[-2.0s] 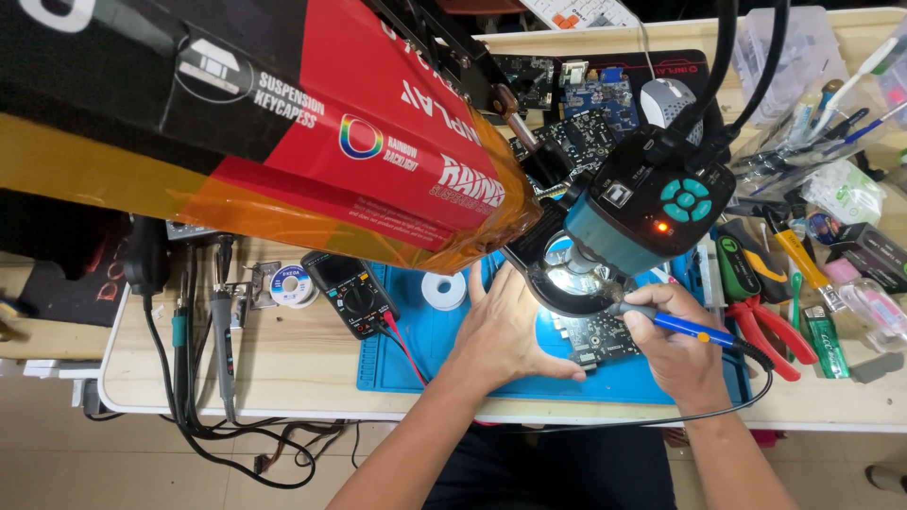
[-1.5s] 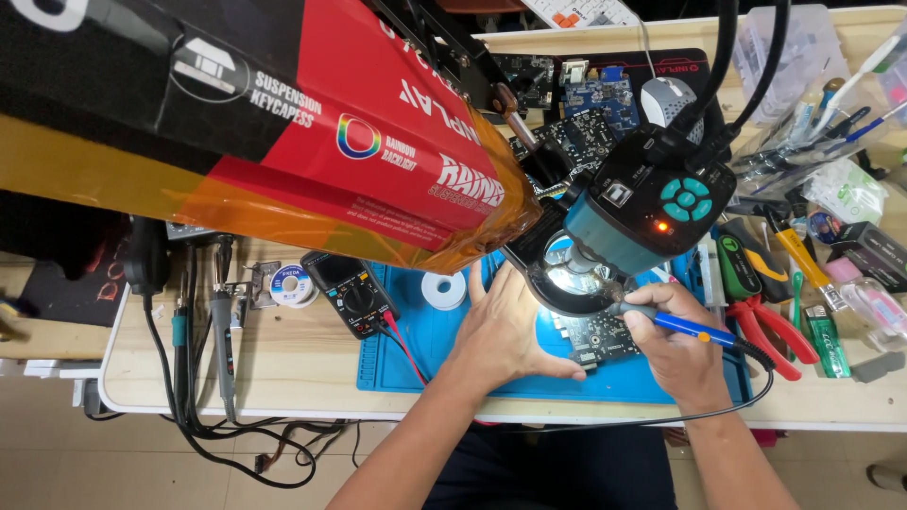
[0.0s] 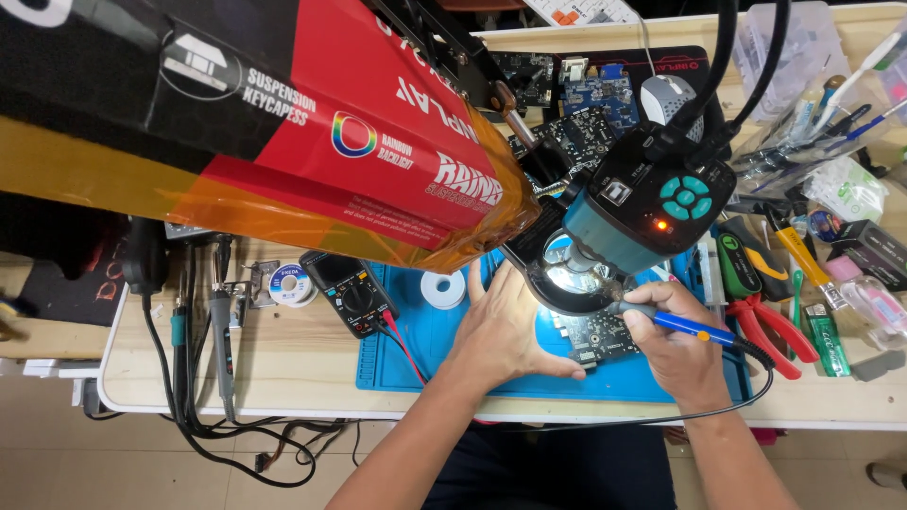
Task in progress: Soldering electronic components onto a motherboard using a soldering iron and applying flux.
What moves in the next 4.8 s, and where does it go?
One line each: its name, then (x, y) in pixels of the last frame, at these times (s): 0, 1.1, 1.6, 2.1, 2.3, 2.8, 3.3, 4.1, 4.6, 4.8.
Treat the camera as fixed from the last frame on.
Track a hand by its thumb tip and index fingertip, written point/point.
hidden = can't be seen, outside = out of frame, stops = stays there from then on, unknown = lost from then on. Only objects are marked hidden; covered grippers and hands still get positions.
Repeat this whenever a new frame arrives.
left hand: (584, 370)/(546, 264) (581, 368)/(544, 266) (583, 367)/(546, 266) (580, 368)/(543, 268) (580, 367)/(543, 270) (586, 375)/(546, 262) (554, 381)/(517, 300) (468, 384)/(444, 335) (467, 353)/(465, 339) (515, 305)/(504, 274)

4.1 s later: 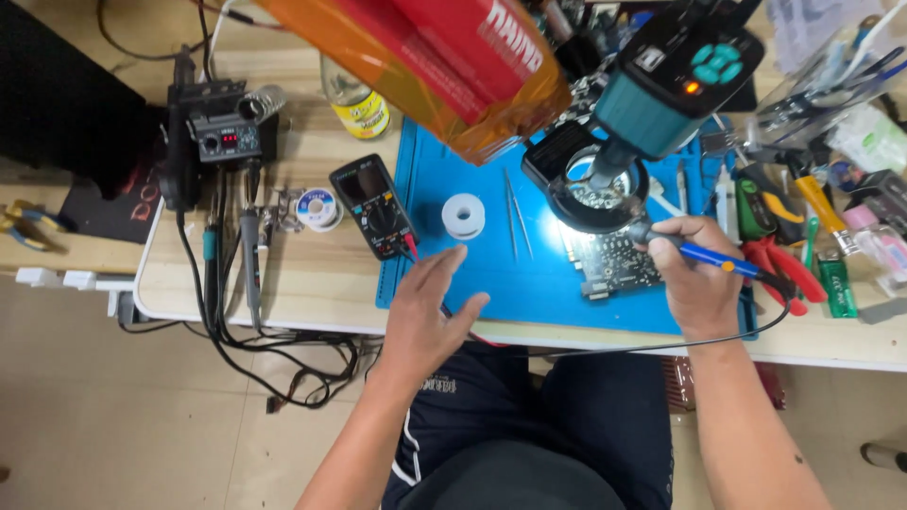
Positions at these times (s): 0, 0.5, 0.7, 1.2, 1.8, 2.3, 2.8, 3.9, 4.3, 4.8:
metal tweezers: (516, 214) (516, 214) (516, 214) (519, 212) (522, 209) (529, 217) (529, 199) stops
left hand: (483, 297)/(463, 250) (484, 268)/(484, 255) (532, 232)/(523, 202) (509, 219)/(503, 191) (533, 230)/(522, 210) (548, 227)/(542, 214) (543, 215)/(538, 208) (538, 215)/(531, 213) stops

